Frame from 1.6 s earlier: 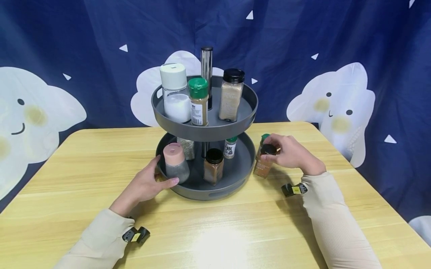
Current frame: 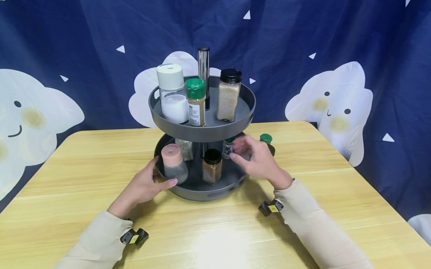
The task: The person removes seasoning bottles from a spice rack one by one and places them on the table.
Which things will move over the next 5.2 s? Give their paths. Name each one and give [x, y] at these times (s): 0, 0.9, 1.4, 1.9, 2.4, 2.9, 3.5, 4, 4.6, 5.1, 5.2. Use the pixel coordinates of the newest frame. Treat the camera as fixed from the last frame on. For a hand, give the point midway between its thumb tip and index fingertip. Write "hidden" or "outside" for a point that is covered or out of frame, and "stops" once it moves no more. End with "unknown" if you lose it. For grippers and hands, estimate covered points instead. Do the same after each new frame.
black-capped jar of brown spice: [212, 167] [213, 167] [212, 167] [212, 166] [212, 167] [214, 166] [219, 166] [224, 165] [231, 159] [237, 155] [239, 154]
right hand: [232, 150] [214, 168] [212, 170] [212, 171] [213, 172] [215, 172] [222, 169] [227, 167] [235, 161] [241, 154] [242, 153]

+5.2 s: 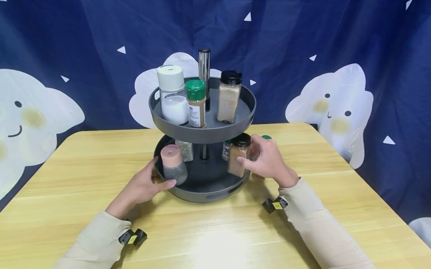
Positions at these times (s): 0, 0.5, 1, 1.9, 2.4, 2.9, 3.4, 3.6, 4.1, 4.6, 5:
black-capped jar of brown spice: [239, 155] [247, 149] [254, 147] [265, 141] [273, 138] [280, 134] [287, 133] [289, 133] [290, 135] [287, 140] [284, 145]
left hand: [164, 167] [164, 167] [164, 167] [164, 167] [161, 166] [160, 165] [158, 163] [160, 165] [155, 162] stops
right hand: [242, 155] [251, 149] [258, 145] [268, 136] [277, 135] [285, 133] [292, 133] [294, 132] [295, 134] [292, 139] [288, 145]

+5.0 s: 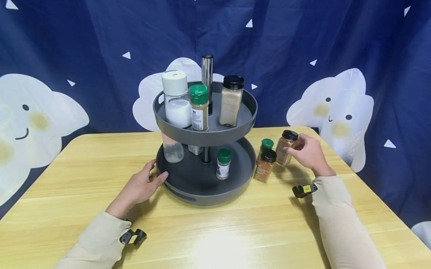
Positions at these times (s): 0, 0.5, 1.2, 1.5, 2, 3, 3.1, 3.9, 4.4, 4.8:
black-capped jar of brown spice: [286, 148] [281, 154] [280, 155] stops
right hand: [289, 148] [285, 155] [284, 157] [284, 157] [283, 157] [282, 144] [282, 142] [279, 128] [261, 134] [240, 147]

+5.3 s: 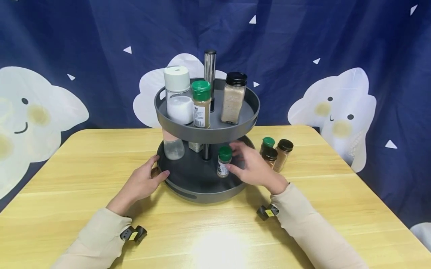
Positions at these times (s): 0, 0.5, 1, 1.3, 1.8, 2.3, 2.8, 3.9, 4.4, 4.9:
green-capped bottle with black-and-white label: [224, 161] [224, 162] [225, 163] [226, 163] [227, 161] [228, 160] [230, 159] [235, 156] [239, 154] [242, 153]
right hand: [227, 156] [223, 157] [224, 158] [225, 157] [227, 156] [228, 156] [229, 155] [235, 151] [238, 150] [242, 149]

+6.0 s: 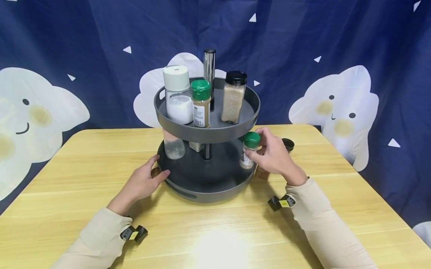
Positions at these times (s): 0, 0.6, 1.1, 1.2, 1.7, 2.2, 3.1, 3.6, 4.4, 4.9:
green-capped bottle with black-and-white label: [249, 150] [256, 147] [258, 147] [259, 146] [269, 142] [276, 140] [286, 140] [292, 142] [287, 154] [285, 160]
right hand: [249, 145] [256, 140] [258, 140] [260, 139] [270, 135] [277, 132] [287, 132] [291, 136] [287, 150] [284, 159]

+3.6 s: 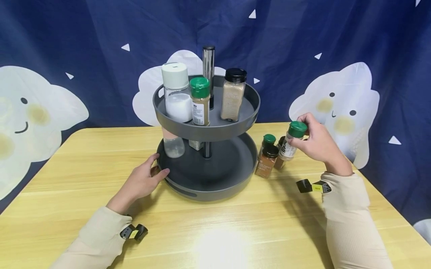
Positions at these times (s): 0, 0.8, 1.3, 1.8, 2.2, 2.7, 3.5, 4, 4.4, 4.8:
green-capped bottle with black-and-white label: [292, 140] [287, 153] [285, 159] [282, 164] stops
left hand: [161, 161] [161, 161] [161, 161] [160, 161] [161, 161] [161, 162] [168, 174] [180, 189] [180, 189] [176, 178]
right hand: [291, 134] [287, 148] [284, 158] [282, 164] [282, 165] [280, 160] [263, 144] [240, 163] [234, 179] [233, 177]

